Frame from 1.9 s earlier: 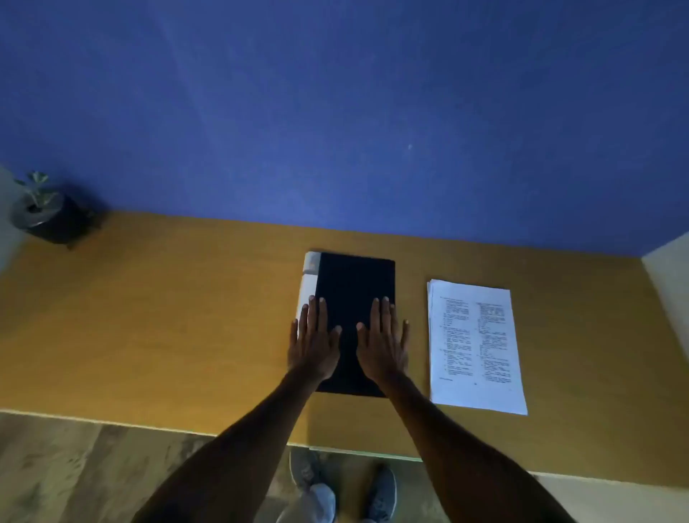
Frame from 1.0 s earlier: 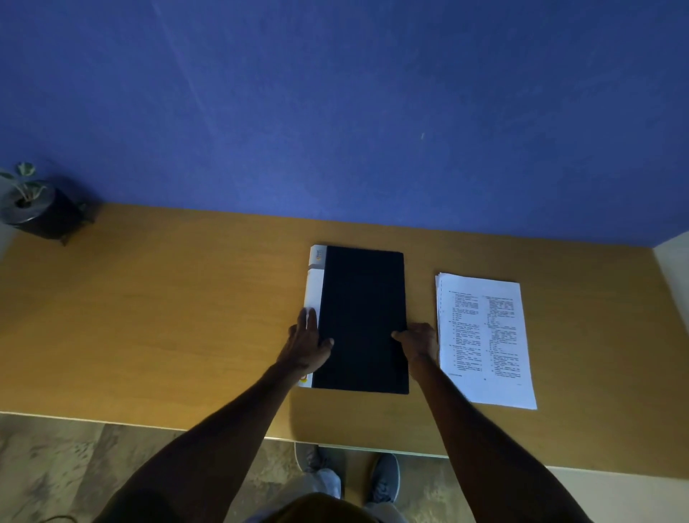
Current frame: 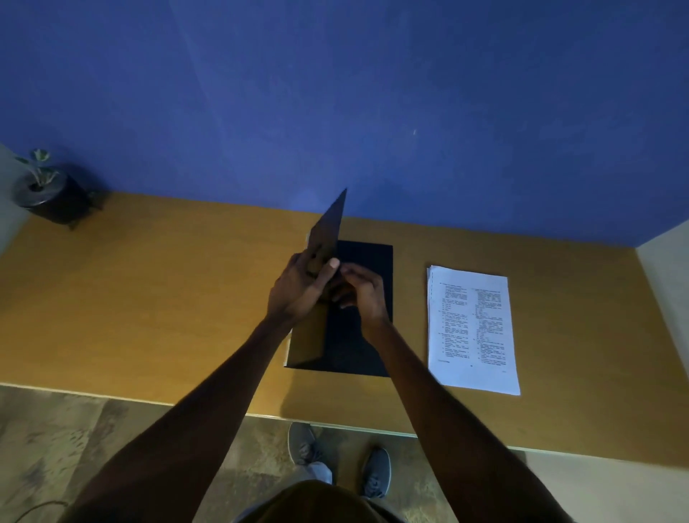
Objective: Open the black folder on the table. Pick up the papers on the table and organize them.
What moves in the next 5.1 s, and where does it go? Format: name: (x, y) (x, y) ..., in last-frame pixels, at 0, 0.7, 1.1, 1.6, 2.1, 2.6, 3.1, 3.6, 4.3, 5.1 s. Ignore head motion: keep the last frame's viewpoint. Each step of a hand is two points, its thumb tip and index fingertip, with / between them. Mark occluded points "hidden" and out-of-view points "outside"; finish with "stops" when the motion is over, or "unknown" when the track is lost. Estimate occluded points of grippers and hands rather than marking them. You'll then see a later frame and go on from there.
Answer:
black folder: (337, 302) (290, 301) stops
left hand: (336, 260)/(321, 244) (190, 280)/(190, 271) (205, 297)/(195, 288) (276, 297)/(265, 271) (303, 302)/(296, 275) (306, 305)/(290, 275) (299, 296)/(306, 280) (302, 268)/(301, 268) (305, 279)/(307, 256) (400, 306)/(396, 283)
right hand: (346, 272)/(334, 273) (257, 330)/(250, 298) (256, 345)/(252, 308) (316, 306)/(323, 273) (337, 305)/(350, 279) (337, 306)/(349, 280) (336, 307)/(349, 280) (336, 308)/(349, 280) (337, 308)/(350, 281) (446, 324)/(457, 300)

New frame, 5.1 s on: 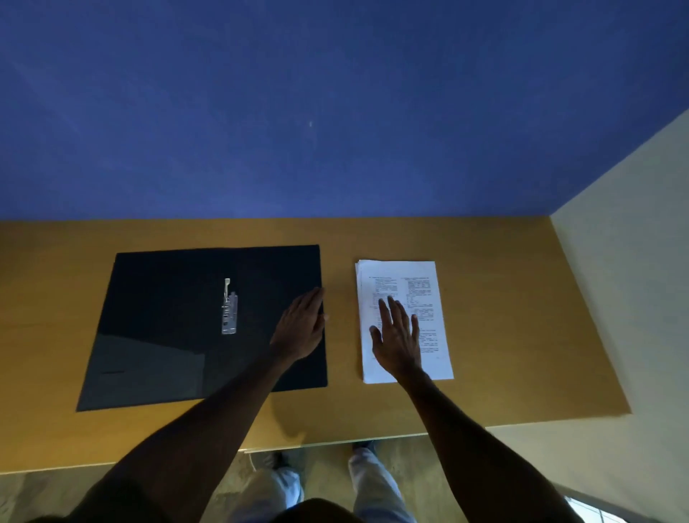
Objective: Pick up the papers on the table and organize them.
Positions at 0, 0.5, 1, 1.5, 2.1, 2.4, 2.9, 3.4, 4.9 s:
stack of printed papers: (402, 319) (404, 322) (407, 327) (406, 323) (416, 269) (418, 279) (402, 267) (410, 284) (411, 272)
left hand: (326, 313)/(321, 288) (378, 333)/(371, 318) (382, 341)/(377, 322) (380, 335)/(361, 308) (386, 264)/(380, 251) (392, 281)/(394, 260) (378, 290)/(375, 280) (376, 276)/(353, 239) (368, 271)/(369, 266)
right hand: (376, 324)/(385, 297) (446, 334)/(449, 318) (446, 328)/(454, 320) (440, 324)/(432, 316) (452, 285)/(447, 272) (448, 295)/(445, 282) (450, 286)/(443, 279) (453, 260)/(440, 255) (468, 279)/(465, 272)

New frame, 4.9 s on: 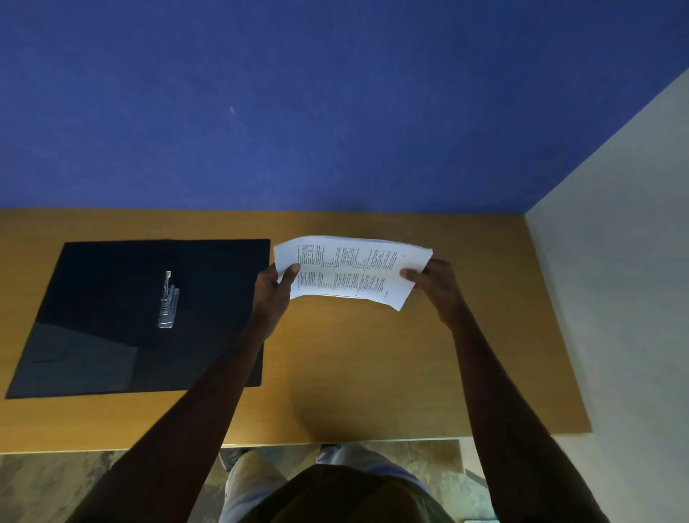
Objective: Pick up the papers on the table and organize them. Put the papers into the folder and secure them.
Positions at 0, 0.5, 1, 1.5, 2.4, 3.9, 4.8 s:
stack of printed papers: (350, 270) (338, 272) (285, 286) (231, 292) (203, 313) stops
left hand: (296, 268)/(301, 262) (284, 253)/(286, 250) (226, 259)/(191, 235) (182, 325)/(189, 318) (145, 345)/(156, 329) (153, 348)/(162, 328) (149, 353)/(160, 334)
right hand: (405, 279)/(406, 271) (362, 254)/(363, 250) (307, 260)/(303, 256) (261, 288)/(263, 284) (234, 309)/(236, 309) (248, 313)/(255, 300) (251, 318)/(252, 305)

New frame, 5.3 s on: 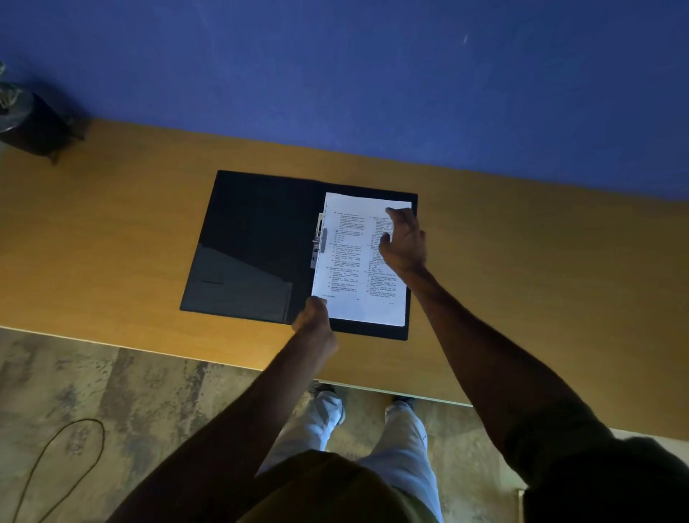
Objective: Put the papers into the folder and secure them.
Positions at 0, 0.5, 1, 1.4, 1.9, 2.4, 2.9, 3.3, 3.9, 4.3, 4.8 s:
left hand: (321, 303)/(326, 308) (341, 317)/(350, 322) (334, 317)/(343, 322) (334, 315)/(344, 323) (302, 300)/(318, 309) (307, 235)/(312, 221) (313, 227)/(319, 208) (312, 218)/(318, 224) (314, 253)/(294, 229) (318, 257)/(287, 230) (307, 260)/(287, 233)
right hand: (389, 236)/(392, 210) (382, 220)/(375, 194) (379, 218)/(369, 196) (379, 219)/(368, 195) (390, 234)/(388, 209) (354, 271)/(356, 234) stops

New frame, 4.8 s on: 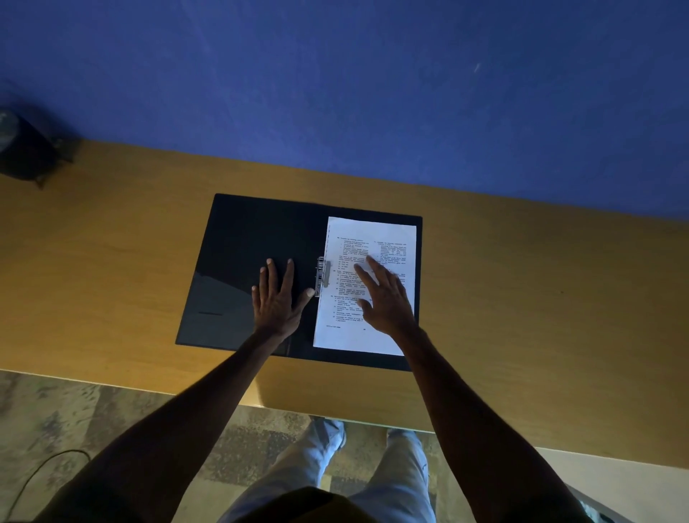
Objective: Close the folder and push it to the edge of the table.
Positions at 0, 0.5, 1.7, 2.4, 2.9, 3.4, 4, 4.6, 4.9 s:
black folder: (308, 280) (308, 280) (309, 281) (306, 285) (356, 294) (378, 284) stops
left hand: (310, 289)/(288, 260) (234, 292)/(206, 274) (187, 294)/(183, 294) (174, 242)/(195, 282) (320, 263)/(326, 252) (370, 312)/(358, 277) (367, 323)/(358, 285) (331, 295)/(316, 267) (336, 292)/(328, 284)
right hand: (359, 300)/(361, 262) (323, 285)/(315, 258) (280, 305)/(269, 276) (273, 299)/(278, 257) (342, 262)/(341, 270) (433, 303)/(440, 315) (397, 329)/(404, 289) (402, 319)/(402, 281) (389, 326)/(392, 289)

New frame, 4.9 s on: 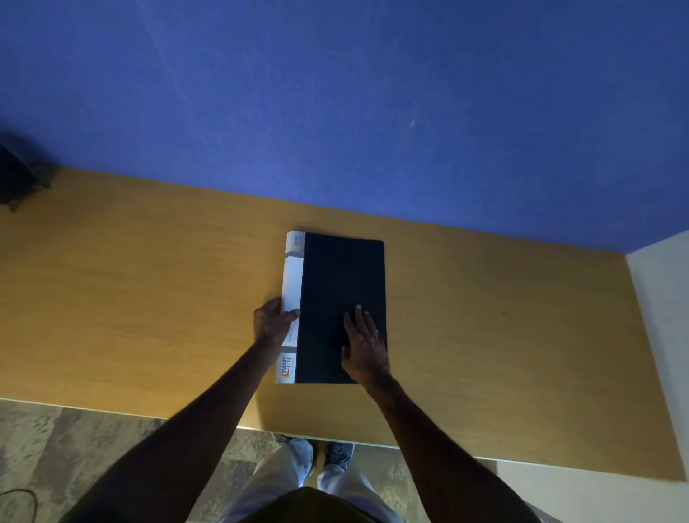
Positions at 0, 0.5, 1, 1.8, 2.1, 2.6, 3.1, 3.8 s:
black folder: (335, 308) (338, 318) (309, 314) (164, 271) (143, 256) (140, 248) (141, 245) (136, 242)
left hand: (297, 312)/(291, 305) (302, 326)/(291, 311) (265, 324)/(255, 307) (110, 274)/(115, 258) (89, 262)/(97, 245) (84, 251)/(89, 229) (89, 246)/(89, 224) (104, 250)/(103, 218)
right hand: (346, 345)/(350, 310) (374, 327)/(389, 305) (365, 309)/(362, 301) (214, 274)/(224, 270) (188, 259)/(202, 256) (183, 253)/(198, 251) (187, 251)/(201, 249) (161, 261)/(175, 234)

